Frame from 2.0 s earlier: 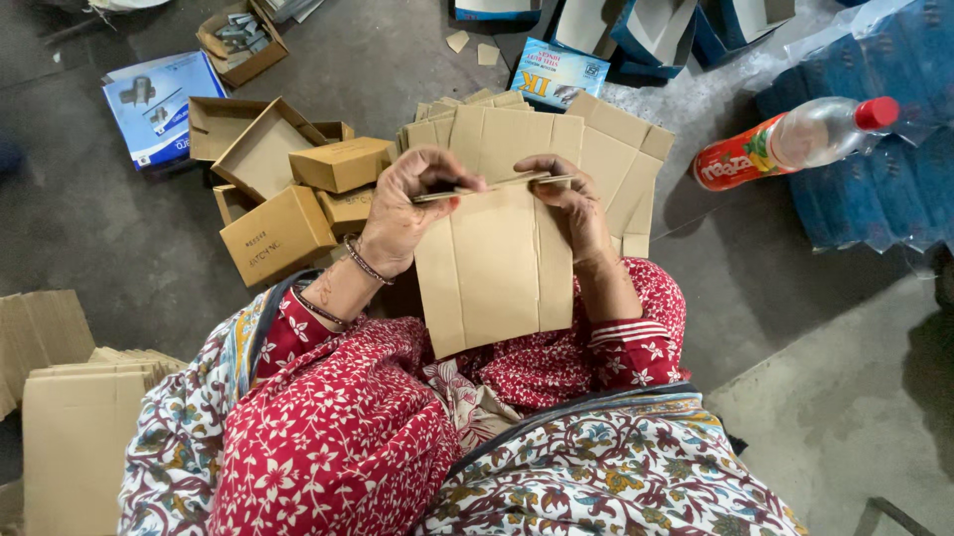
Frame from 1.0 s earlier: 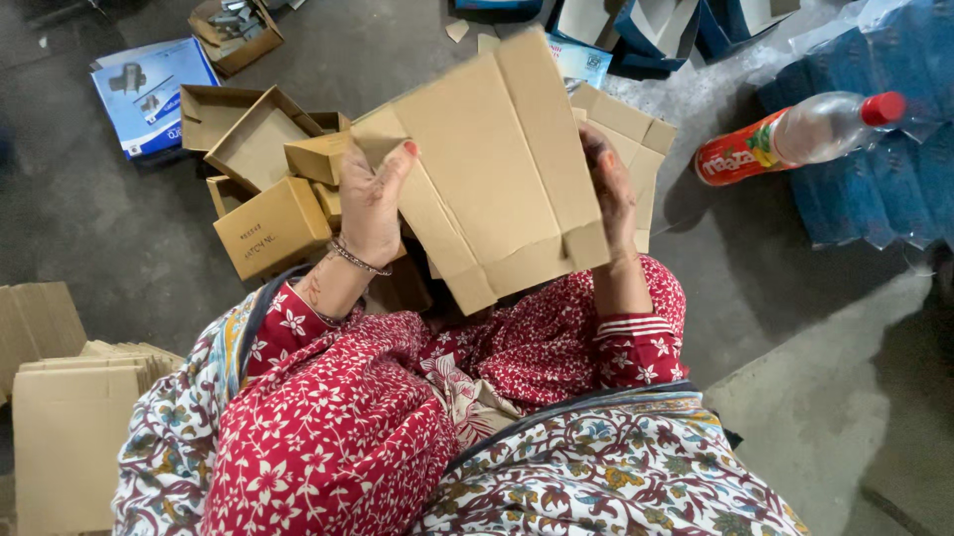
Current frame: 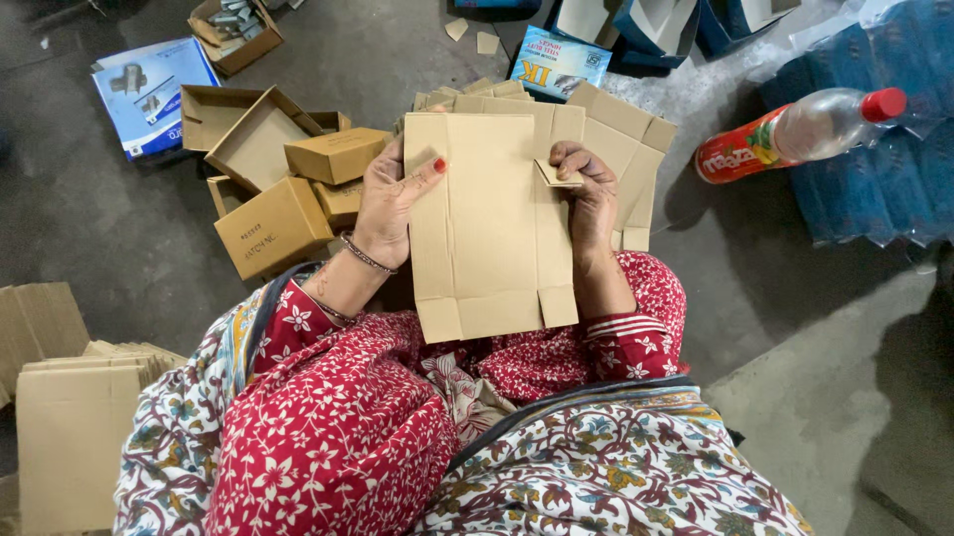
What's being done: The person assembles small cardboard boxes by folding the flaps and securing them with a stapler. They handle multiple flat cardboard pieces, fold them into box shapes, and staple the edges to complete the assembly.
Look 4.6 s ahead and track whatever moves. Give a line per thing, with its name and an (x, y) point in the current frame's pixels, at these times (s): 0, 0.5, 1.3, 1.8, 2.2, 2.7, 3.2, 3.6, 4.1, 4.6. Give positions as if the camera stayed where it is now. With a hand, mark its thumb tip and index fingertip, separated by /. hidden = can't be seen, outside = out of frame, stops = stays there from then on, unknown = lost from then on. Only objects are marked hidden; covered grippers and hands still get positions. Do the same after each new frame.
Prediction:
creased brown cardboard box blanks: (492, 223) (497, 240) (687, 133) (620, 184) stops
creased brown cardboard box blanks: (537, 116) (537, 116) (511, 186) (511, 187) (485, 196) (481, 191) (477, 189) (475, 189) (485, 143) (484, 165)
left hand: (445, 167)/(441, 131) (446, 198)/(443, 193) (454, 211)/(452, 162) (458, 208)/(452, 162) (459, 203)/(447, 160) (441, 198)/(430, 156) (436, 196)/(424, 158) (429, 196)/(416, 158) (411, 152)/(380, 112) (423, 166)/(398, 114)
right hand: (562, 175)/(564, 173) (552, 171)/(551, 166) (740, 144)/(779, 102) (639, 177)/(676, 145) (549, 172)/(555, 135) (545, 170)/(546, 135) (538, 173)/(541, 137) (540, 174)/(541, 136) (573, 169)/(594, 132) (558, 161)/(569, 110)

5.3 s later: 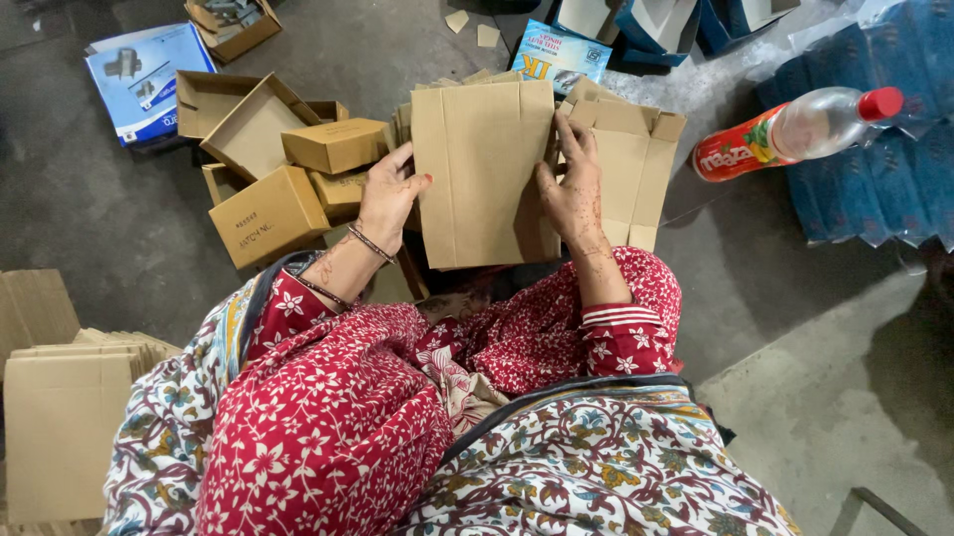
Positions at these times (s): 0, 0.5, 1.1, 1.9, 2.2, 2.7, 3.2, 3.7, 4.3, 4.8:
creased brown cardboard box blanks: (486, 174) (482, 174) (474, 181) (464, 138) (483, 136) (491, 153) (547, 125) (472, 176) (483, 209) (479, 226)
left hand: (429, 180)/(426, 140) (428, 179)/(425, 140) (423, 188)/(404, 147) (410, 138)/(373, 81) (419, 149)/(375, 78) (425, 155)/(410, 105) (472, 181)/(469, 121) (426, 143)/(425, 113) (442, 159)/(443, 142) (443, 165)/(443, 150)
right hand: (540, 165)/(557, 109) (535, 164)/(554, 109) (527, 175)/(545, 116) (547, 163)/(578, 98) (563, 176)/(573, 135) (532, 183)/(527, 168) (552, 156)/(576, 127) (539, 190)/(540, 138) (558, 193)/(556, 132) (555, 204)/(545, 180)

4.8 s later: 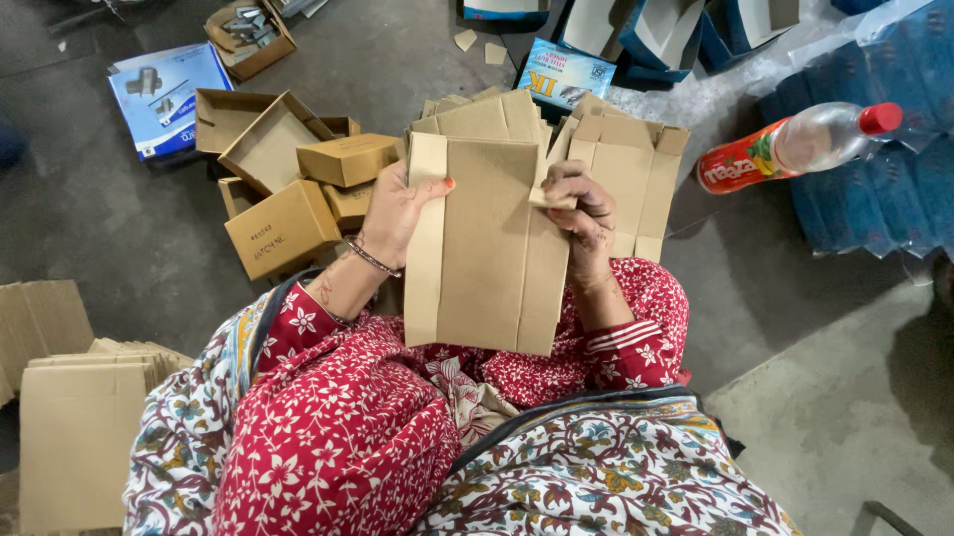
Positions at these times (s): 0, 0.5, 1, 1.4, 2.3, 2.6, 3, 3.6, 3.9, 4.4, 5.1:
creased brown cardboard box blanks: (486, 243) (497, 243) (521, 175) (472, 111) (489, 243) (499, 236) (499, 237) (495, 241) (497, 246) (490, 258) (489, 267)
left hand: (451, 183)/(451, 168) (455, 201)/(443, 195) (435, 172)/(425, 113) (404, 149)/(407, 134) (450, 174)/(450, 155) (457, 184)/(441, 157) (461, 186)/(444, 155) (456, 180)/(456, 164) (448, 183)/(446, 165) (438, 172)/(441, 151) (440, 217)/(479, 200)
right hand: (561, 220)/(551, 197) (562, 192)/(562, 181) (601, 173)/(590, 164) (517, 232)/(509, 196) (573, 211)/(563, 197) (572, 189)/(572, 179) (558, 201)/(558, 157) (553, 207)/(558, 171) (548, 195)/(555, 165) (546, 211)/(548, 189) (534, 217)/(515, 204)

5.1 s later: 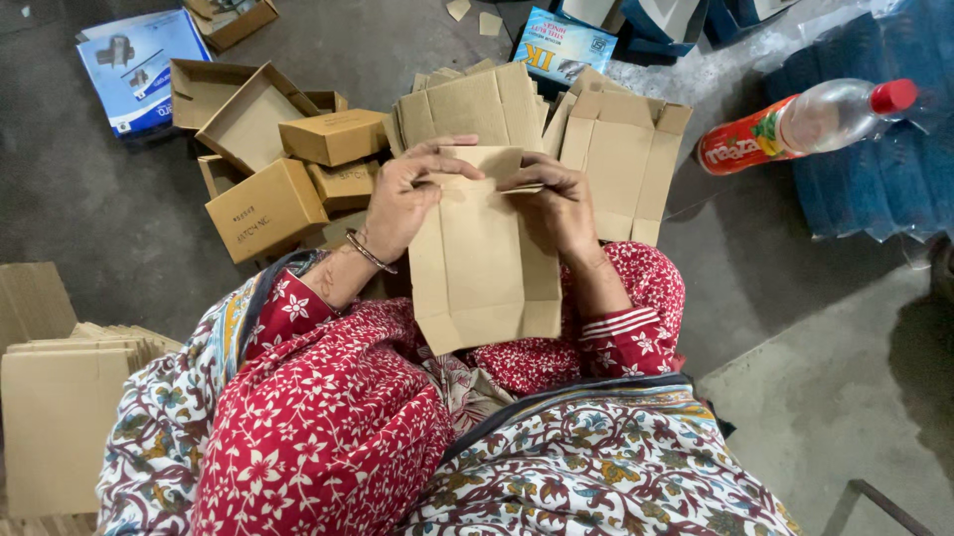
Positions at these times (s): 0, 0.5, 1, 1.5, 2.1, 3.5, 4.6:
creased brown cardboard box blanks: (481, 247) (504, 152) (637, 159) stops
creased brown cardboard box blanks: (474, 113) (474, 113) (474, 113) (471, 164) (475, 162) (484, 157) (480, 205)
left hand: (432, 195)/(471, 178) (425, 163)/(409, 92) (436, 185)/(441, 128) (446, 195)/(432, 143) (431, 182)/(413, 136) (444, 150)/(438, 115) (455, 151)/(455, 157)
right hand: (529, 196)/(509, 182) (548, 182)/(559, 113) (695, 153)/(719, 97) (555, 158)/(561, 119) (545, 164)/(545, 129) (537, 160)/(532, 143) (560, 183)/(567, 132)

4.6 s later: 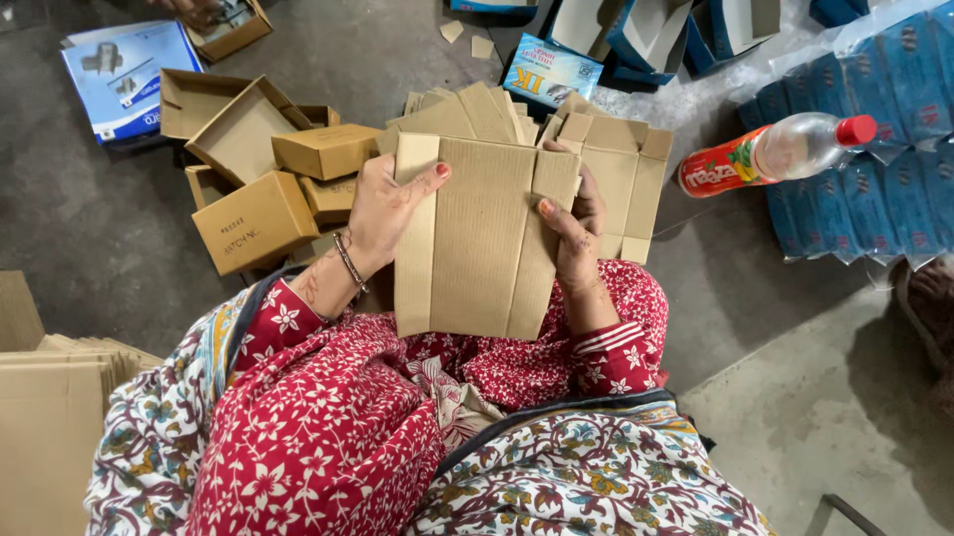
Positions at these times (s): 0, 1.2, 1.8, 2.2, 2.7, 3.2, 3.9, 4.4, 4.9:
creased brown cardboard box blanks: (479, 237) (521, 97) (480, 222) (473, 242) (478, 259) (516, 180) (602, 187) (610, 187) (610, 187)
creased brown cardboard box blanks: (455, 116) (455, 116) (455, 116) (455, 116) (455, 116) (455, 116) (464, 177) stops
left hand: (445, 172)/(444, 178) (458, 205)/(442, 128) (428, 173)/(425, 162) (432, 172)/(430, 148) (441, 193)/(431, 199) (421, 175)/(406, 105) (427, 204)/(412, 159) (429, 204)/(409, 159) (415, 198)/(393, 153)
right hand: (546, 206)/(553, 157) (570, 165)/(560, 157) (575, 183)/(562, 142) (549, 202)/(547, 188) (544, 194)/(548, 185) (592, 169)/(598, 137) (653, 176)/(666, 151) (522, 180)/(525, 149) (518, 191)/(521, 152)

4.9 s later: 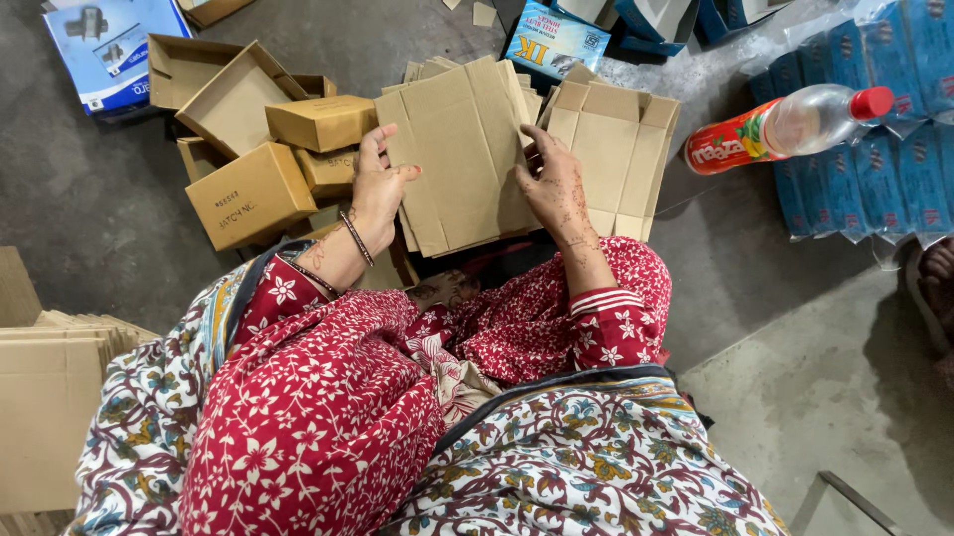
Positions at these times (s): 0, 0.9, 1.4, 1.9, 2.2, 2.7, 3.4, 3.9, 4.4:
creased brown cardboard box blanks: (459, 156) (474, 139) (562, 125) (478, 178) (469, 210) (477, 228) (470, 76) (470, 190) (472, 205)
left hand: (415, 173)/(392, 127) (420, 148)/(414, 106) (469, 197)/(471, 136) (435, 140)/(435, 131) (438, 143)/(442, 132) (439, 170)/(427, 165) (415, 133)/(423, 124) (441, 150)/(441, 133) (446, 165)/(436, 156)
right hand: (519, 166)/(523, 125) (530, 158)/(544, 122) (559, 147)/(585, 122) (545, 177)/(558, 121) (548, 190)/(534, 162) (541, 166)/(541, 159) (518, 181)/(511, 159) (564, 171)/(569, 120) (557, 165)/(557, 151)

